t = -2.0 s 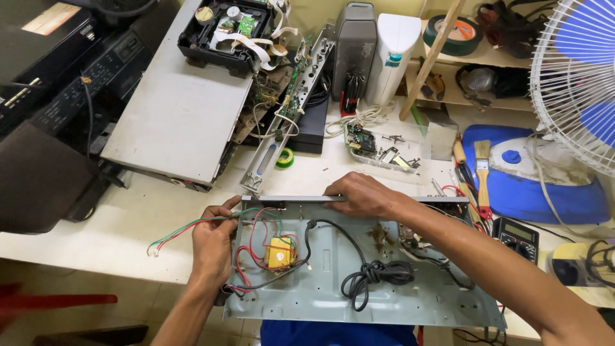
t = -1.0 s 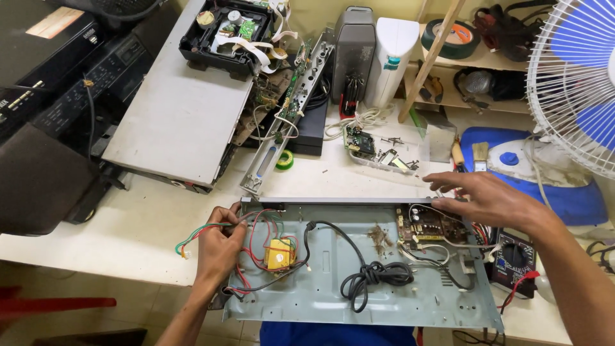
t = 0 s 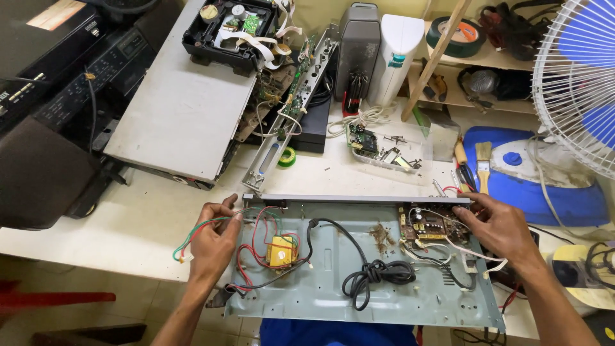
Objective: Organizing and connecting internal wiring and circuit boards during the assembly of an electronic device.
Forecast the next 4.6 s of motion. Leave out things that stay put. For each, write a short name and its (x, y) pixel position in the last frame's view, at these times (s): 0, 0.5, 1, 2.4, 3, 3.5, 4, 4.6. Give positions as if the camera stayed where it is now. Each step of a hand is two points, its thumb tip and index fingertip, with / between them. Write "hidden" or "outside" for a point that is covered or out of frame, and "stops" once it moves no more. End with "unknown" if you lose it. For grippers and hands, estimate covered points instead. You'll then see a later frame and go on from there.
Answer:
green and red wire with white connector: (207, 222) (192, 247) (197, 211) (208, 192) stops
thin red and black wire: (256, 228) (256, 228) (256, 228) (294, 230) (310, 228) (345, 234) (338, 201) (323, 179)
left hand: (240, 217)/(233, 216) (170, 232)/(165, 226) (162, 226)/(151, 211) (294, 257)/(294, 248) (313, 244)/(292, 259) (264, 228)/(265, 212) (270, 215)/(272, 208) (272, 204)/(275, 194)
right hand: (457, 212)/(462, 194) (458, 209)/(466, 193) (459, 210)/(464, 193) (432, 214)/(429, 183) (310, 209)/(288, 206) (339, 236)/(329, 234) (394, 199)/(386, 198) (364, 162)/(355, 155)

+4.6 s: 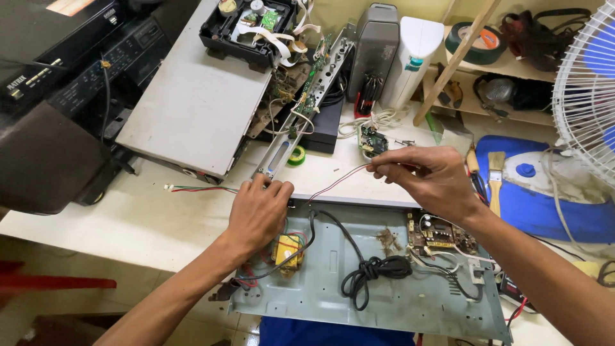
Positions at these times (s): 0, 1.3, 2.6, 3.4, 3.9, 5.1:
thin red and black wire: (336, 183) (308, 204) stops
left hand: (280, 204)/(284, 194) (241, 247)/(243, 223) (243, 242)/(247, 209) stops
right hand: (379, 168)/(371, 160) (355, 203)/(351, 201) (359, 208)/(353, 204) (367, 210)/(354, 201) stops

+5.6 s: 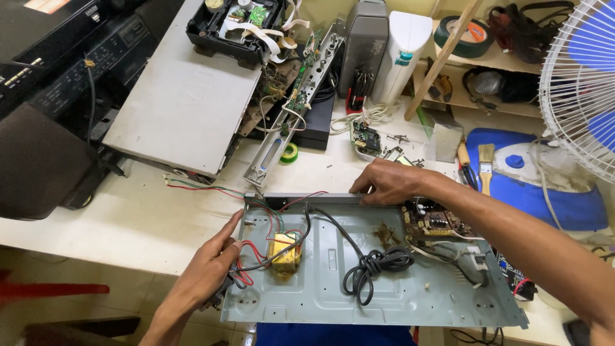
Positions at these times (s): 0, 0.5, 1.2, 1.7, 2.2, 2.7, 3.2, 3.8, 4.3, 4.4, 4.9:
green and red wire with white connector: (213, 187) (213, 187) (213, 187) (213, 187) (213, 187) (213, 187) (213, 187) (209, 188) (199, 196) (198, 200) (203, 199)
left hand: (240, 242)/(242, 208) (239, 243)/(241, 208) (239, 244)/(241, 208) (239, 245)/(240, 209) (239, 245)/(240, 209) (238, 247)/(236, 213) (237, 231)/(240, 212) (235, 189)/(241, 190) (244, 203)/(241, 212) (244, 202)/(240, 206) (240, 189)/(246, 201)
right hand: (361, 203)/(350, 201) (365, 199)/(350, 201) (367, 199)/(346, 194) (322, 216)/(324, 204) (312, 222)/(321, 214) (311, 221)/(320, 210) (312, 216)/(320, 204) stops

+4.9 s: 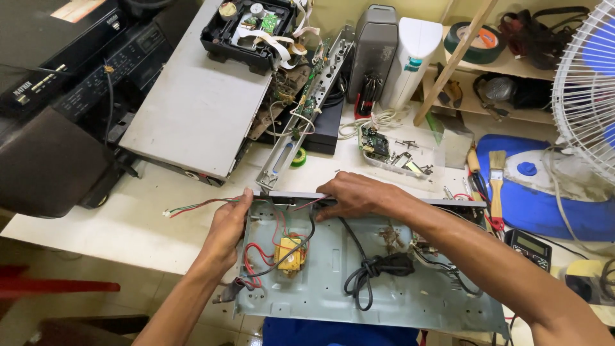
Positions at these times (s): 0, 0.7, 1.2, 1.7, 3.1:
open grey metal device chassis: (369, 262) (376, 244) (382, 240) (389, 215) (394, 226)
green and red wire with white connector: (213, 201) (211, 191) (206, 193) (187, 207) (200, 256)
left hand: (249, 192)/(255, 204) (249, 181)/(253, 193) (248, 180)/(253, 176) (237, 180)/(239, 157) (239, 214)/(235, 187)
right hand: (317, 220)/(329, 207) (324, 202)/(335, 189) (330, 198)/(338, 184) (348, 174)/(340, 163) (374, 207)/(351, 183)

